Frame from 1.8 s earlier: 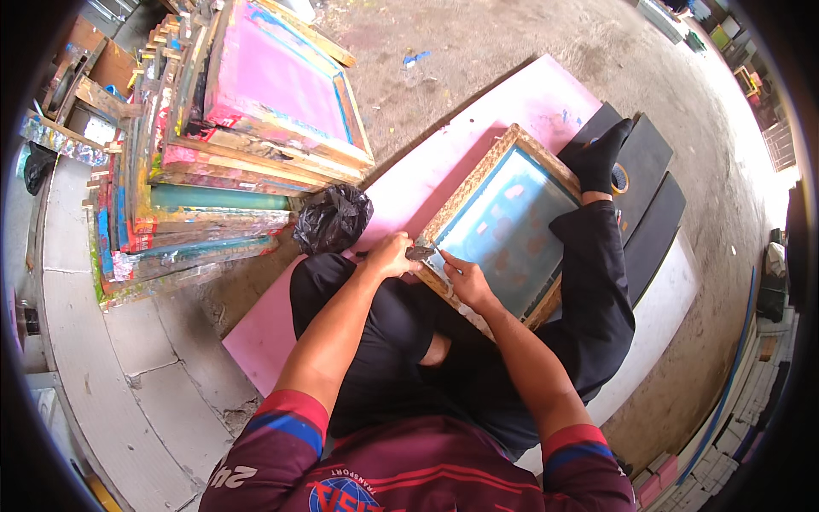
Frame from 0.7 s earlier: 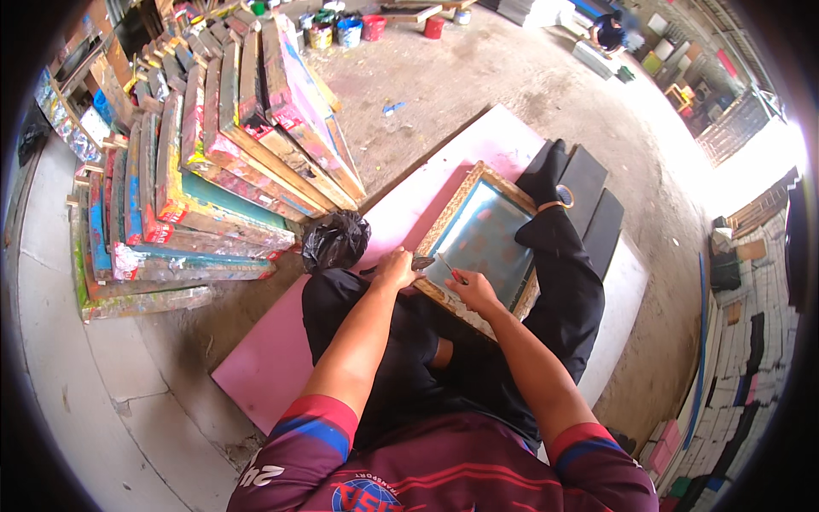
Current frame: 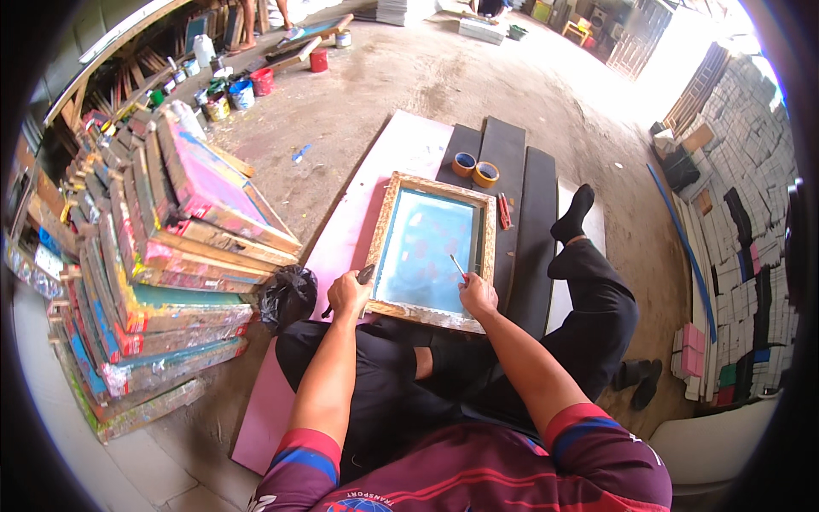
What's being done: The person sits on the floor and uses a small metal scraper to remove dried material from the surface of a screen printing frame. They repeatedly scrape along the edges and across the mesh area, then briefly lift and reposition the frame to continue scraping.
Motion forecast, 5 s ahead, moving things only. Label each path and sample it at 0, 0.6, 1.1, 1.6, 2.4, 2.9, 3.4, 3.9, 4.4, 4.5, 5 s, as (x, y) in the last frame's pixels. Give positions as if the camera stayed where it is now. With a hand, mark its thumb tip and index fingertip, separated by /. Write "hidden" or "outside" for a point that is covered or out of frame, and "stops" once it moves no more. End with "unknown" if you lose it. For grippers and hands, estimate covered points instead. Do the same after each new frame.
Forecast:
pliers with dark blue handles: (354, 287) (350, 269) (354, 270) (356, 262) (379, 300) (359, 272) (400, 292) (391, 299) (389, 295) (391, 295) (384, 295)
thin metal scraper with red handle: (462, 271) (501, 225) (504, 200) (482, 248) (472, 218) (502, 272) (516, 233) (512, 254) (508, 253) (510, 252) (505, 247)
left hand: (370, 282)/(358, 275) (367, 268)/(346, 254) (373, 272)/(356, 269) (370, 262)/(354, 264) (398, 300)/(385, 298) (367, 282)/(378, 266) (423, 294)/(418, 279) (416, 296)/(410, 278) (409, 294)/(406, 278) stops
right hand: (458, 285)/(464, 278) (495, 231)/(506, 226) (497, 202)/(505, 202) (474, 259)/(484, 252) (466, 225)/(473, 210) (487, 277)/(513, 260) (505, 233)/(523, 217) (507, 262)/(515, 255) (501, 262)/(510, 254) (502, 262)/(511, 252) (498, 256)/(508, 245)

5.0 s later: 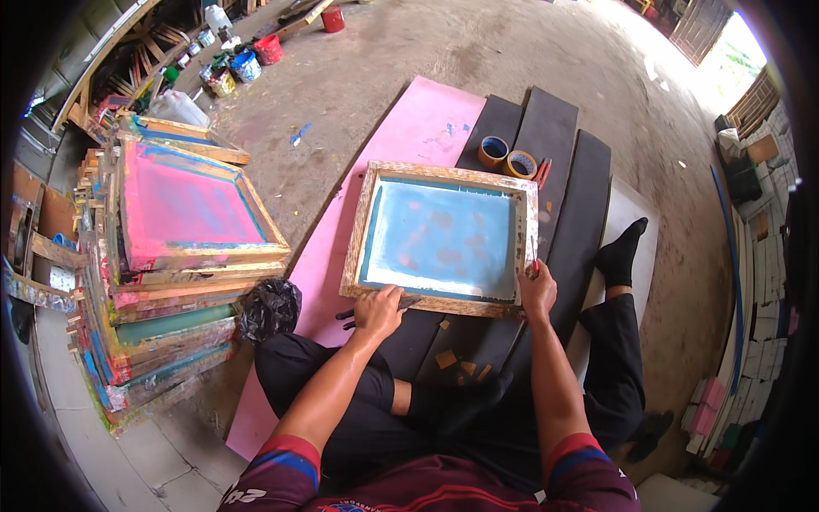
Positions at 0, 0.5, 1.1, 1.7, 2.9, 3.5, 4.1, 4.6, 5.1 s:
pliers with dark blue handles: (379, 310) (402, 320) (432, 331) (491, 344) (494, 336) (496, 341) (489, 343) (493, 342) (487, 347)
thin metal scraper with red handle: (534, 264) (465, 290) (445, 336) (416, 293) (417, 288) (418, 288) (418, 290) (418, 290) (406, 293)
left hand: (402, 310)/(400, 291) (387, 285)/(416, 279) (414, 301)/(437, 311) (420, 297)/(411, 302) (419, 308)/(414, 287) (422, 308)/(415, 285) (420, 308)/(415, 285) (415, 307)/(409, 288) (411, 306)/(404, 286)
right hand: (522, 274)/(538, 260) (464, 286)/(467, 278) (423, 361)/(459, 326) (487, 349)/(480, 349) (485, 331)/(485, 338) (486, 338)/(486, 344) (474, 343)/(478, 344) (481, 349)/(484, 346) (478, 354)/(475, 348)

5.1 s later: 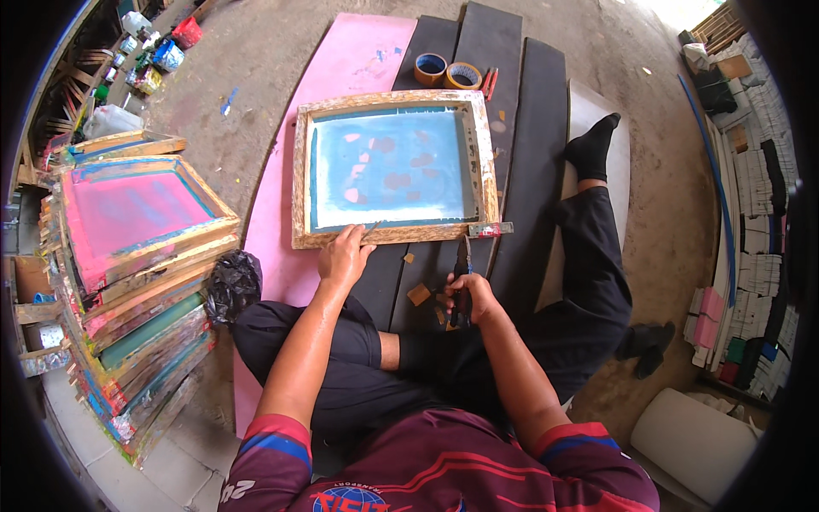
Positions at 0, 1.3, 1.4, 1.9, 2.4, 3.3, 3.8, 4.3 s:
pliers with dark blue handles: (462, 275) (387, 284) (394, 283) (472, 271) (480, 267) (490, 260) (492, 252) (495, 253)
thin metal scraper with red handle: (363, 234) (291, 255) (286, 267) (279, 263) (315, 251) (345, 248) stops
left hand: (372, 246)/(361, 227) (304, 243)/(307, 248) (292, 247)/(295, 252) (286, 244)/(292, 255) (330, 242)/(330, 250) (363, 248)/(353, 242) stops
right hand: (454, 283)/(449, 279) (382, 302)/(371, 289) (389, 299)/(381, 286) (463, 282)/(459, 281) (472, 271)/(474, 276) (492, 268)/(490, 258) stops

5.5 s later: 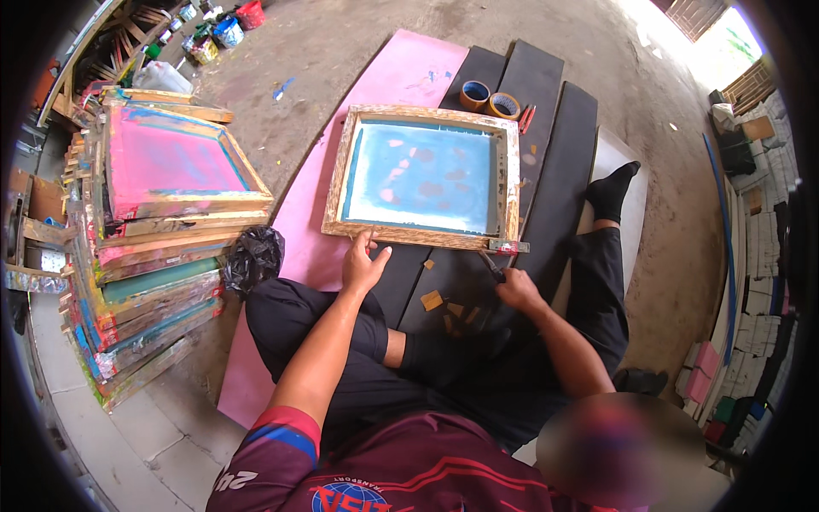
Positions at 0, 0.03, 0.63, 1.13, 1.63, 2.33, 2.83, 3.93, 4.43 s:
pliers with dark blue handles: (499, 275) (498, 277) (495, 278) (498, 271) (508, 269) (397, 268) (392, 277) (514, 257) (509, 255)
thin metal scraper with red handle: (369, 243) (369, 243) (371, 237) (369, 238) (364, 239) (348, 251) (316, 250) (468, 259) (469, 258)
left hand: (389, 250)/(375, 235) (389, 250)/(374, 235) (389, 243)/(376, 229) (388, 244)/(375, 229) (382, 245)/(371, 233) (369, 248)/(374, 253) (329, 234)/(332, 241) (468, 260)/(472, 244) (466, 251)/(471, 241)
right hand: (501, 285)/(502, 278) (498, 286)/(499, 280) (487, 285)/(490, 289) (496, 279)/(497, 280) (509, 273)/(508, 260) (407, 285)/(406, 273) (389, 293)/(392, 290) (506, 265)/(503, 247) (501, 262)/(496, 246)

